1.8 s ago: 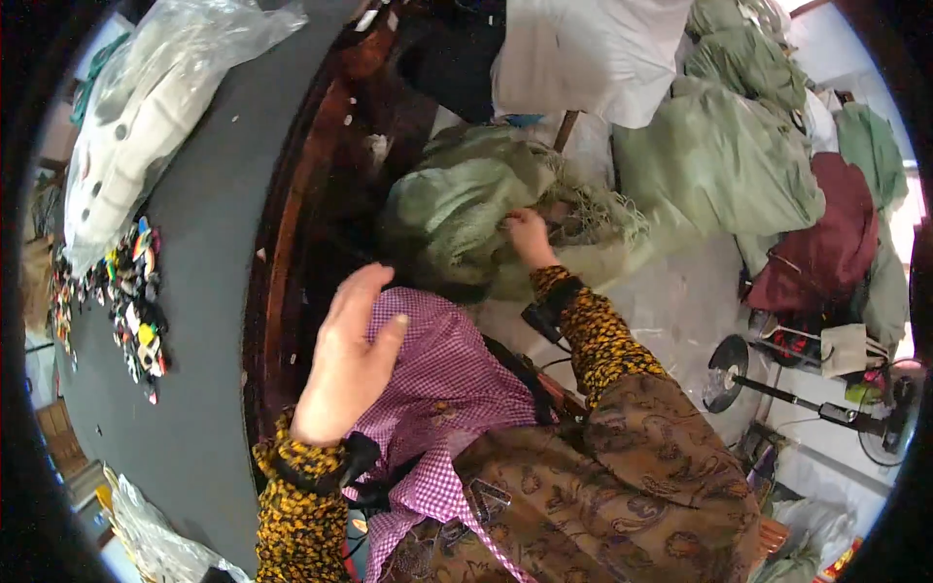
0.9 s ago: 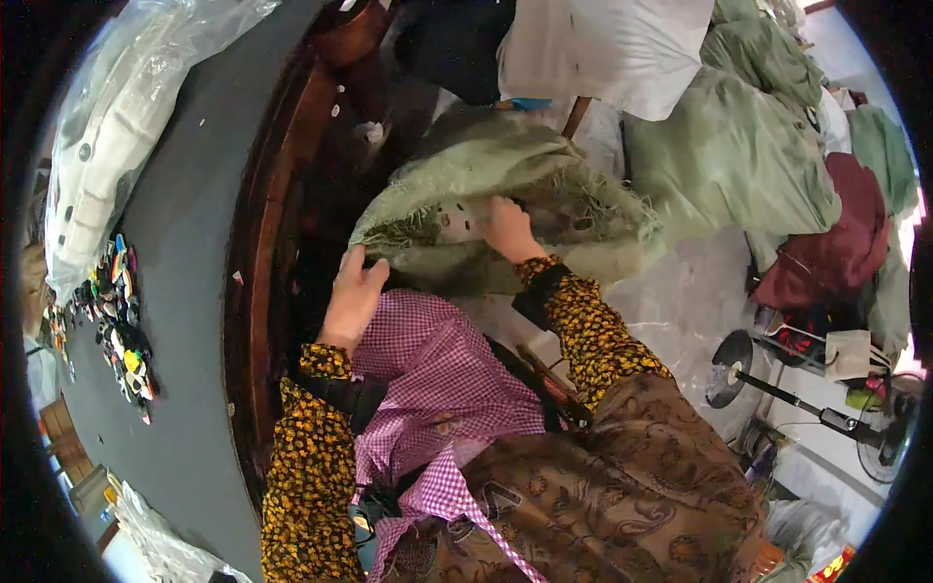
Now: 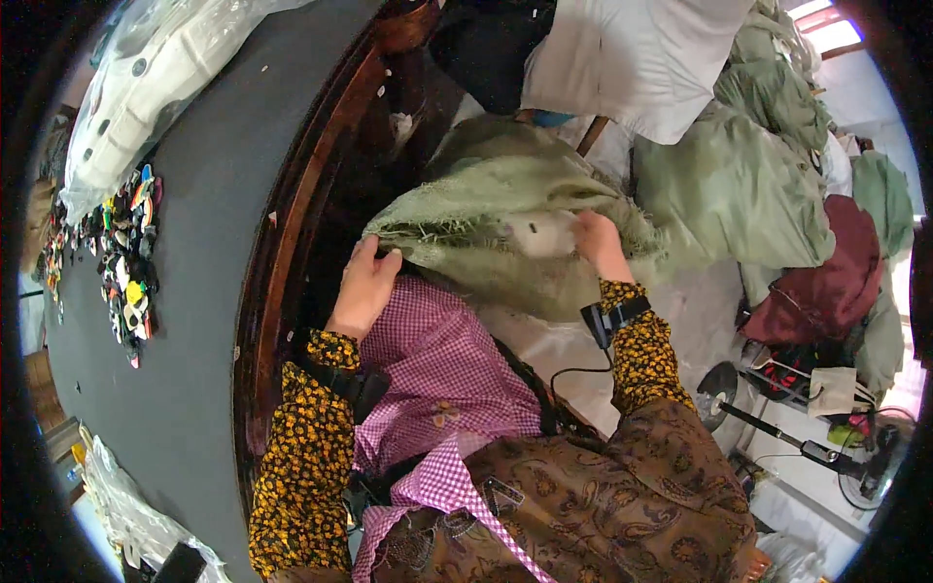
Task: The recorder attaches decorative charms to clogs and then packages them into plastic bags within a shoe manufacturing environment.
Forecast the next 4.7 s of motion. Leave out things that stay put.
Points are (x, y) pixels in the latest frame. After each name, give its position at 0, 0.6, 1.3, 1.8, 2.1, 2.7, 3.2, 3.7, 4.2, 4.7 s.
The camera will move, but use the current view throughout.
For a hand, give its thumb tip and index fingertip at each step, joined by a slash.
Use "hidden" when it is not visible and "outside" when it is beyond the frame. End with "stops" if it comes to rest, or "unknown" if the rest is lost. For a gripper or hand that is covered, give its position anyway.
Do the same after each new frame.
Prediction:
green woven sack: (503, 226) (520, 215) (503, 214) (486, 205) (484, 203) (481, 196) (479, 190) (484, 189) (491, 215) (471, 168)
left hand: (394, 251)/(383, 239) (409, 243)/(408, 243) (403, 262)/(385, 230) (400, 264)/(380, 230) (401, 253)/(378, 221) unknown
right hand: (572, 226)/(578, 224) (546, 262)/(546, 252) (520, 228)/(518, 227) (506, 259)/(499, 241) (510, 265)/(509, 257) (471, 256)/(466, 250) (463, 251)/(458, 247) (476, 255)/(472, 251) (548, 269)/(539, 265) (668, 235)/(659, 227)

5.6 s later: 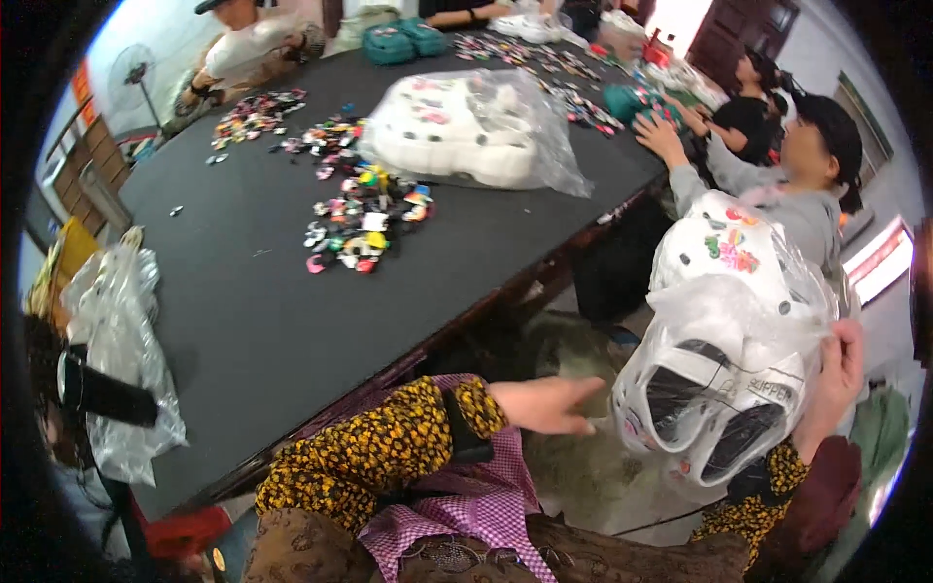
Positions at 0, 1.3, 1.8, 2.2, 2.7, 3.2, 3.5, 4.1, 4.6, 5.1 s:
clear plastic slipper bag: (714, 391) (313, 162) (331, 163) (323, 158) (285, 214) (280, 215) (277, 204) (271, 217) (279, 238) (295, 270)
white clog with orange flower charm: (751, 408) (269, 120) (293, 120) (312, 97) (286, 152) (288, 156) (286, 152) (269, 155) (276, 175) (299, 206)
white clog with red charm: (678, 379) (330, 173) (347, 177) (326, 170) (279, 229) (275, 236) (272, 233) (262, 240) (251, 264) (251, 277)
bagged pair of white clogs with pink and green charms: (736, 259) (359, 56) (391, 61) (392, 62) (336, 107) stops
left hand: (587, 426)/(606, 379) (222, 206)/(211, 205) (310, 255)/(283, 241) (244, 232)/(245, 239) (221, 243)/(223, 241) (351, 333)/(369, 341) (351, 331)/(361, 344) (323, 350)/(320, 368) (282, 401)/(280, 412) (275, 434)/(280, 445)
right hand: (831, 339)/(831, 332) (418, 76)/(409, 62) (434, 94)/(425, 75) (442, 104)/(432, 86) (378, 236)/(366, 235) (391, 324)/(395, 312) (379, 337)/(367, 322) (351, 364)/(331, 351) (386, 267)/(359, 255) (450, 182)/(432, 170)

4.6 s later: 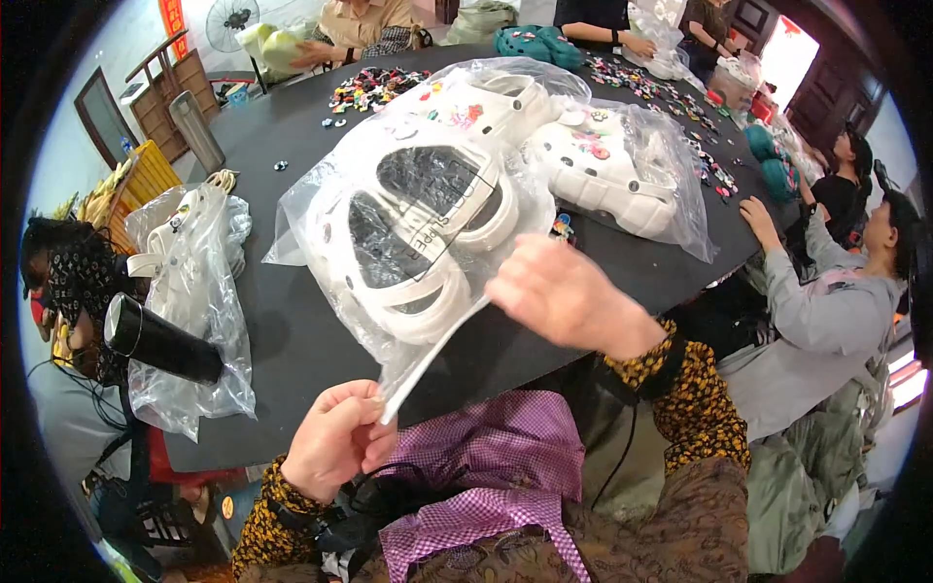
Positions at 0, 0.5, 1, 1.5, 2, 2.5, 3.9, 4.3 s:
clear plastic slipper bag: (408, 240) (414, 274) (413, 275) (423, 280) (409, 266) (399, 268) (571, 352) (523, 323)
white clog with orange flower charm: (430, 182) (442, 218) (440, 228) (440, 228) (429, 216) (428, 216) (572, 275) (566, 264)
white clog with red charm: (376, 262) (371, 275) (365, 285) (365, 285) (347, 261) (342, 264) (546, 419) (505, 383)
left hand: (378, 405)/(375, 416) (353, 427)/(355, 439) (395, 402)/(362, 337) (371, 329)/(364, 323) (374, 323)/(363, 322) (362, 331)/(356, 327) (425, 255)/(438, 271) (347, 177)/(353, 192)
right hand: (518, 303)/(499, 288) (585, 229)/(576, 215) (559, 285)/(544, 268) (484, 422)/(462, 406) (437, 355)/(410, 299) (428, 356)/(429, 315) (629, 387)/(666, 339) (628, 425)/(673, 366)

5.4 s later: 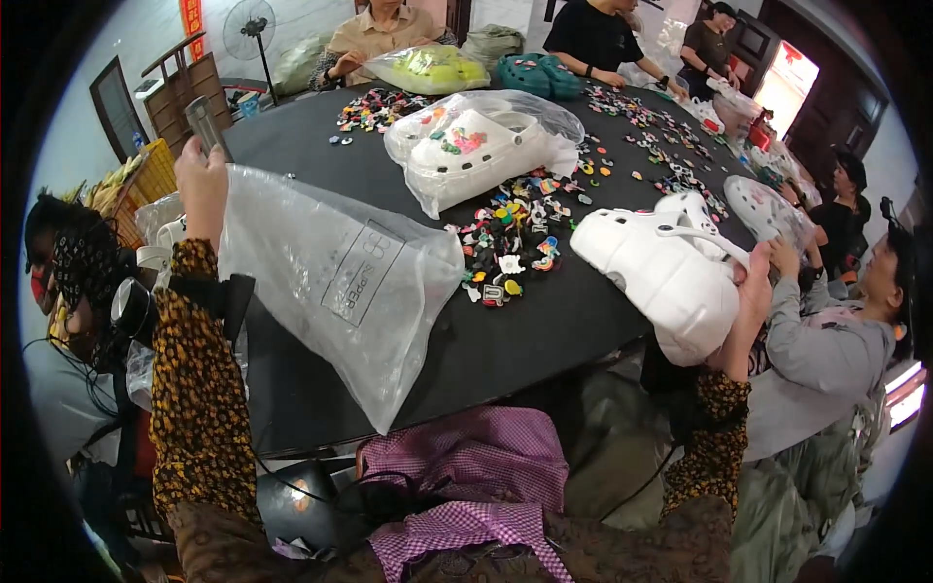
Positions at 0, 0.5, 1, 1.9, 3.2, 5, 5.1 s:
clear plastic slipper bag: (350, 277) (334, 274) (311, 237) (258, 198) stops
white clog with orange flower charm: (685, 226) (662, 316) (573, 176) (386, 292) (386, 255) (404, 266) (405, 266)
white clog with red charm: (656, 277) (645, 244) (593, 309) (327, 210) stops
small black charm: hidden (450, 327) (450, 327) hidden (450, 344) (598, 242) (598, 242)
blue shoe-shaped charm: (488, 268) (488, 268) (488, 268) (488, 268) hidden (440, 236) (441, 236)
left hand: (210, 146)/(196, 139) (391, 366)/(419, 308) (330, 288)/(362, 256) (288, 314)/(274, 274) (355, 241)/(358, 236) (391, 285)/(387, 284) (393, 282)/(389, 283)
right hand: (763, 244)/(737, 258) (754, 231)/(731, 250) (687, 213)/(663, 202) (470, 188)/(455, 181) (459, 359)/(456, 333) (459, 239)/(452, 231) (460, 242)/(452, 232)

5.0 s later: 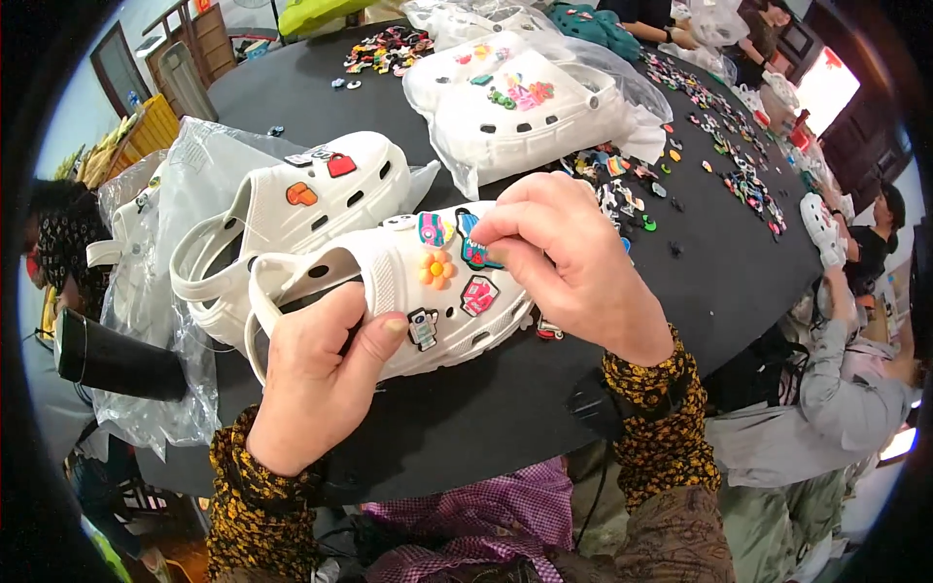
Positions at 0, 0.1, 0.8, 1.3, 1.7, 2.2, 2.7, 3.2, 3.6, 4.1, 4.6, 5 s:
white clog with orange flower charm: (415, 291) (417, 293) (410, 291) (416, 288) (409, 253) (401, 258) (397, 262) (396, 259) (398, 276) (391, 283) (372, 286) (352, 297)
blue shoe-shaped charm: (475, 242) (476, 240) (484, 230) (503, 207) (550, 182) hidden hidden hidden hidden hidden hidden hidden
green and blue Luigi charm: hidden hidden hidden hidden hidden hidden (549, 218) (575, 191) (516, 209) (442, 244) (380, 284) (340, 321)
left hand: (394, 321)/(388, 313) (398, 318)/(390, 312) (397, 315)/(382, 317) (394, 315)/(377, 321) (311, 268)/(326, 265) (287, 261)/(306, 265) (302, 264)/(315, 275) (332, 284)/(343, 281) (362, 299)/(365, 286) (373, 294)/(363, 304) (375, 275)/(357, 297) (385, 267)/(366, 290)
right hand: (504, 244)/(494, 233) (504, 249)/(495, 235) (509, 228)/(501, 214) (527, 198)/(521, 192) (563, 171)/(559, 165) (532, 263)/(530, 255) (542, 218)/(536, 210) (563, 183)/(532, 159) (532, 206)/(509, 171) (489, 246)/(493, 229) (464, 273)/(472, 261) (464, 283)/(458, 268)

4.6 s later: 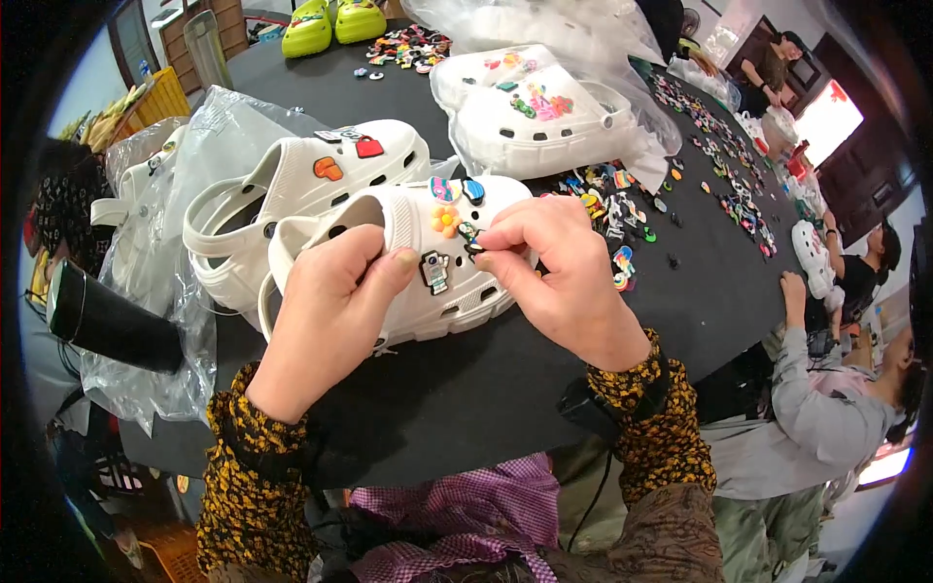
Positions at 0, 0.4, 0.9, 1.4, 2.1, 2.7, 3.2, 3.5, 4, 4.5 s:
white clog with orange flower charm: (423, 255) (406, 262) (410, 266) (407, 259) (414, 293) (432, 346) stops
white clog with red charm: (303, 187) (303, 187) (303, 187) (303, 187) (303, 187) (329, 178) (362, 179) (373, 181) stops
green and blue Luigi charm: (471, 239) (414, 275) (406, 278) (420, 272) (461, 345) stops
left hand: (404, 255)/(382, 275) (414, 248)/(390, 270) (421, 242)/(395, 261) (421, 250)/(397, 269) (403, 251)/(371, 271) (270, 159)/(257, 171) (317, 219)/(319, 217) (358, 238)/(349, 235) (367, 216)/(360, 225) (355, 203)/(353, 207)
right hand: (489, 260)/(499, 249) (486, 270)/(483, 256) (502, 295)/(471, 260) (499, 297)/(458, 267) (554, 258)/(534, 237) (591, 188)/(578, 174) (552, 260)/(548, 244) (567, 239)/(565, 238) (605, 221)/(592, 210) (619, 227)/(610, 208)

